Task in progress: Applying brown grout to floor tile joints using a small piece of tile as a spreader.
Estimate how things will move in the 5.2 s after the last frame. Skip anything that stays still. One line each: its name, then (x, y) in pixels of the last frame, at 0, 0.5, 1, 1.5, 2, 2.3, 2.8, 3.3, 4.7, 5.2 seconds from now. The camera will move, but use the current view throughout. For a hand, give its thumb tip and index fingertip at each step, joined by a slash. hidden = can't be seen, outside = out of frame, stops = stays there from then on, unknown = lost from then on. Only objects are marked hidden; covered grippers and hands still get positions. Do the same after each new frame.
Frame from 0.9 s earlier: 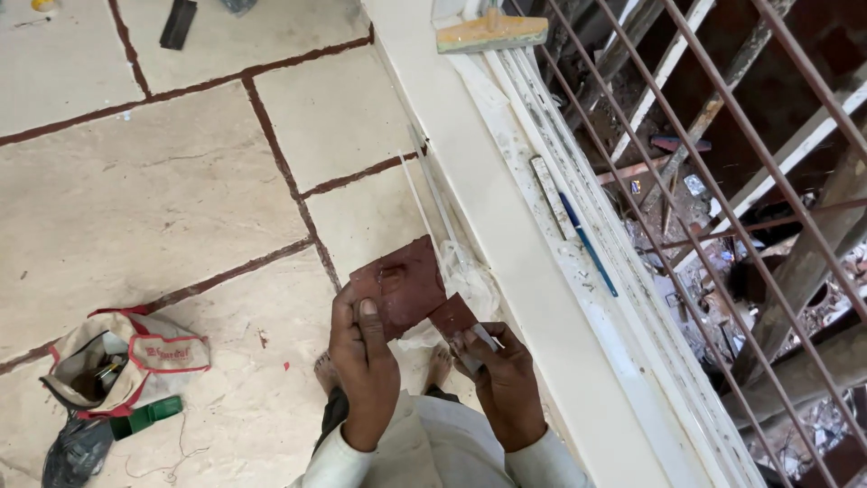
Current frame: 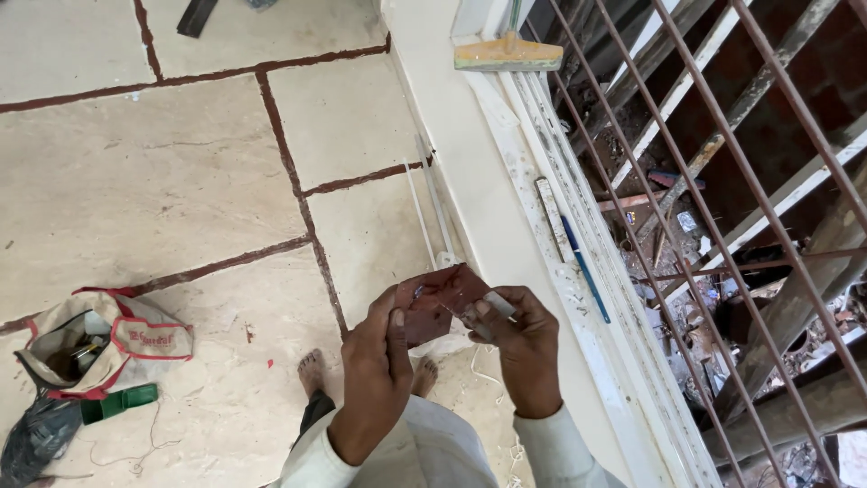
large grout-covered flat plate: (427, 305) (427, 319) (411, 313) (423, 297) (438, 287) (439, 283) (429, 285) (403, 287) (431, 302) (377, 302)
small grout-covered scraper with pale grip: (474, 298) (466, 296) (444, 306) (433, 336) (440, 334) (433, 322) (443, 301) (448, 324) (438, 331) (553, 353)
left hand: (397, 311)/(405, 284) (401, 310)/(413, 290) (390, 300)/(404, 280) (391, 290)/(406, 272) (410, 299)/(426, 271) (408, 315)/(425, 276) (395, 325)/(403, 290) (368, 309)/(377, 286) (394, 329)/(399, 304) unknown
right hand: (485, 305)/(486, 296) (476, 296)/(474, 283) (450, 304)/(444, 290) (444, 335)/(441, 319) (445, 341)/(441, 331) (443, 333)/(438, 322) (458, 315)/(455, 300) (461, 336)/(456, 325) (446, 333)/(448, 324) (572, 371)/(565, 355)

